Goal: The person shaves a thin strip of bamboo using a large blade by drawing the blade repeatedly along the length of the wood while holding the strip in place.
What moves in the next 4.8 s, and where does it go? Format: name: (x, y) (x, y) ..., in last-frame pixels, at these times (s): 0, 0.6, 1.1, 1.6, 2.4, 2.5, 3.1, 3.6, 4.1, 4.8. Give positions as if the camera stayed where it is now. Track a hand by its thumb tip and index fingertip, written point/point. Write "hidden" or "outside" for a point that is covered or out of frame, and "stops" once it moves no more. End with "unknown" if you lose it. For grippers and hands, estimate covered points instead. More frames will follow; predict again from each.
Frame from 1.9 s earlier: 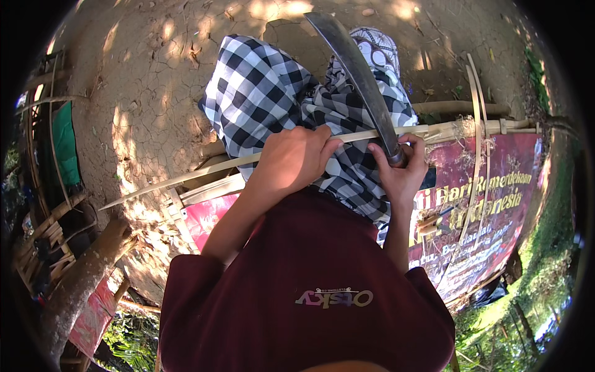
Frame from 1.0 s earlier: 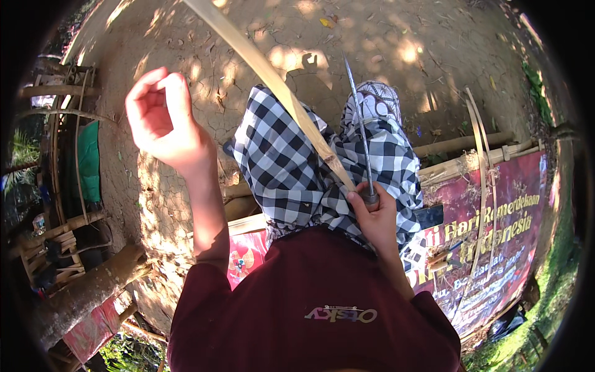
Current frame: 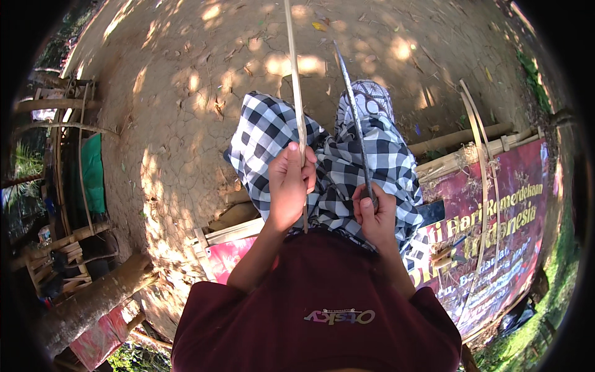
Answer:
large steel machete: (356, 119) (302, 178) (476, 87) (302, 161) (302, 173) (304, 162) (305, 169) (298, 182) (299, 174) (301, 165)
long thin bamboo strip: (296, 79) (378, 97) (321, 89) (374, 98) (374, 104) (372, 102) (370, 104) (367, 107) (366, 107) (377, 111)
left hand: (291, 143)/(313, 160) (327, 176)/(330, 193) (289, 163)/(298, 189) (324, 169)/(328, 195) (326, 174)/(332, 198) (325, 173)/(331, 197) (328, 174)/(331, 193) (324, 178)/(330, 192) (331, 179)/(334, 197) (333, 187)/(340, 198)
right hand: (358, 197)/(355, 197) (346, 195)/(377, 179) (459, 142)/(444, 158) (347, 185)/(374, 169) (350, 190)/(373, 175) (351, 187)/(373, 174) (344, 195)/(370, 180) (343, 198)/(370, 182) (346, 197)/(374, 182) (347, 191)/(373, 174)

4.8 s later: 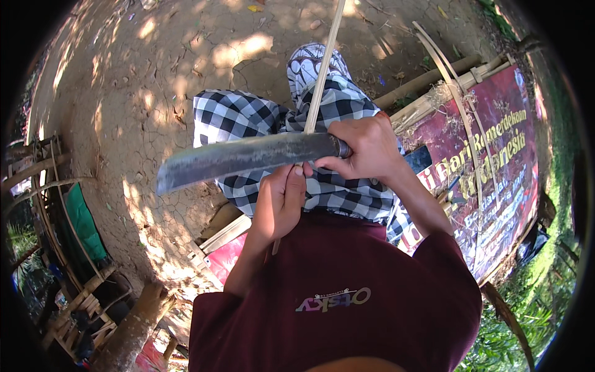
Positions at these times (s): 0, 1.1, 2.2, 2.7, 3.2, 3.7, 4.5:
large steel machete: (258, 153) (269, 160) (271, 137) (268, 120) (256, 160) (272, 104) (277, 135)
long thin bamboo strip: (323, 73) (339, 74) (336, 72) (326, 70) (331, 67) (317, 69) (334, 73)
left hand: (298, 166)/(309, 174) (304, 170)/(313, 165) (304, 163)/(310, 161) (298, 164)/(306, 163) (303, 161)/(308, 169) (295, 162)/(299, 171) (306, 160)/(307, 170)
right hand: (314, 164)/(338, 140) (315, 173)/(341, 150) (320, 160)/(346, 141) (317, 151)/(342, 134) (309, 162)/(337, 138) (323, 131)/(347, 118) (320, 155)/(342, 137)

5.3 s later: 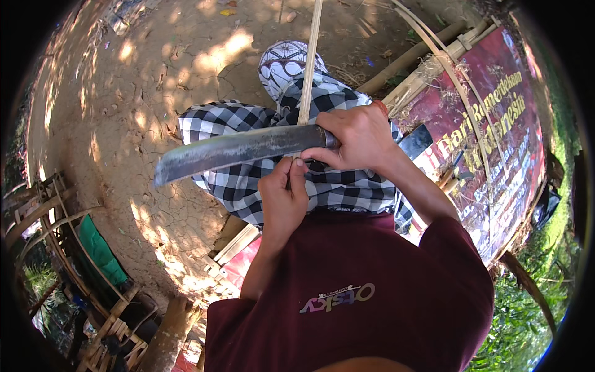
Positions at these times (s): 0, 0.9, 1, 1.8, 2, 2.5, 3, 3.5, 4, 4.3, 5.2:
large steel machete: (253, 145) (261, 128) (255, 158) (254, 156) (252, 167) (258, 142) (273, 87) (260, 156) (281, 99) (294, 68) (263, 133)
long thin bamboo strip: (309, 70) (315, 72) (315, 70) (306, 69) (309, 65) (320, 61) (319, 61) (328, 60) (333, 61) (336, 47) (321, 68)
left hand: (298, 160)/(303, 171) (302, 160)/(304, 174) (302, 160)/(304, 172) (296, 161)/(302, 166) (299, 160)/(303, 171) (305, 164)/(307, 173) (300, 164)/(304, 177) (305, 169)/(307, 180) (304, 184)/(304, 194) (304, 181)/(306, 190) (304, 178)/(309, 196)
right hand: (304, 156)/(331, 129) (311, 151)/(337, 128) (309, 165)/(334, 138) (306, 166)/(330, 136) (308, 168)/(335, 140) (311, 151)/(337, 128) (320, 121)/(346, 105) (315, 152)/(338, 123) (341, 94)/(367, 83) (350, 92)/(371, 81) (322, 155)/(350, 132)

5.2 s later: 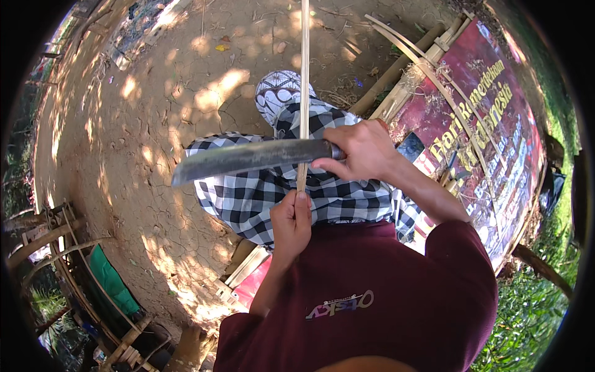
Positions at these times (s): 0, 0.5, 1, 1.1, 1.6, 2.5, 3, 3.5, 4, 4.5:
large steel machete: (260, 155) (262, 170) (260, 166) (257, 157) (259, 148) (265, 108) (264, 105) (269, 163) (275, 130) (281, 115)
long thin bamboo strip: (305, 93) (302, 105) (294, 109) (290, 103) (295, 108) (302, 122) (308, 89) (303, 96) (301, 110) (305, 131)
left hand: (301, 192)/(307, 209) (297, 190)/(302, 206) (295, 188)/(300, 206) (292, 188)/(297, 206) (293, 191)/(297, 208) (297, 193)/(301, 211) (297, 199)/(300, 215) (294, 198)/(299, 215) (288, 213)/(291, 230) (287, 226)/(288, 241)
right hand: (313, 169)/(337, 146) (310, 180)/(333, 156) (308, 172)/(330, 149) (307, 174)/(331, 152) (310, 168)/(333, 147) (316, 141)/(337, 121) (316, 121)/(333, 108) (311, 152)/(327, 130) (315, 133)/(331, 123) (314, 136)/(335, 129)

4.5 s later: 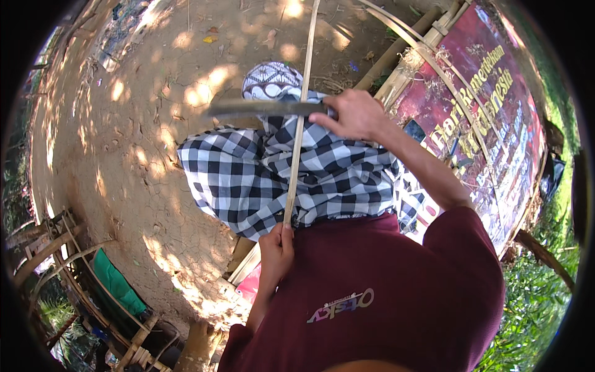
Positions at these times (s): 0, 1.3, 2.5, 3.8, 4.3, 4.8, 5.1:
large steel machete: (274, 108) (262, 141) (266, 139) (267, 144) (267, 103) (312, 18) (263, 157)
long thin bamboo strip: (300, 123) (301, 109) (296, 120) (291, 127) (295, 123) (298, 115) (293, 109)
left hand: (286, 224)/(288, 238) (299, 147)/(302, 157) (292, 158)/(296, 173) (286, 210)/(290, 228) (288, 205)/(288, 221) (287, 214)/(291, 234) (287, 191)/(290, 212)
right hand: (311, 129)/(332, 120) (303, 149)/(324, 134) (305, 147)/(323, 130) (309, 151)/(330, 134) (311, 121)/(335, 113) (351, 59)/(365, 73) (308, 157)/(327, 134)

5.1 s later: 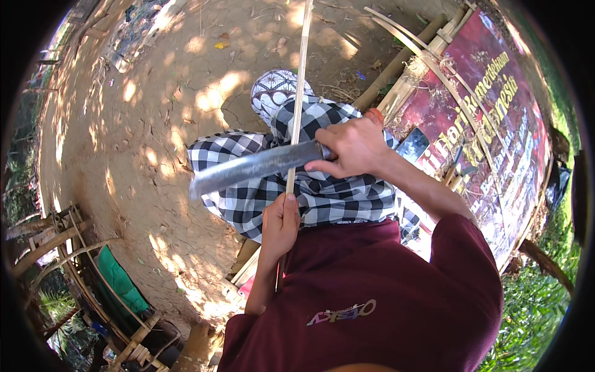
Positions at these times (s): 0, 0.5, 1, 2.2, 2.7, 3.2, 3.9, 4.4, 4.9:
large steel machete: (268, 162) (272, 130) (275, 159) (278, 176) (288, 88) (273, 170) (328, 51) (279, 145) (273, 147)
long thin bamboo strip: (297, 116) (303, 139) (309, 124) (317, 124) (303, 124) (309, 117) (312, 135) (301, 162) (298, 159)
left hand: (290, 194)/(293, 216) (299, 209)/(301, 229) (296, 204)/(295, 221) (295, 211)/(292, 226) (284, 218)/(283, 233) (286, 211)/(287, 226) (281, 230)/(279, 246) (277, 255)/(276, 269) (300, 164)/(304, 181)
right hand: (311, 163)/(329, 140) (317, 135)/(335, 117) (318, 155)/(335, 130) (319, 153)/(337, 131) (329, 102)/(355, 99) (319, 164)/(334, 135) (353, 73)/(370, 82) (319, 153)/(343, 140) (310, 155)/(332, 139)

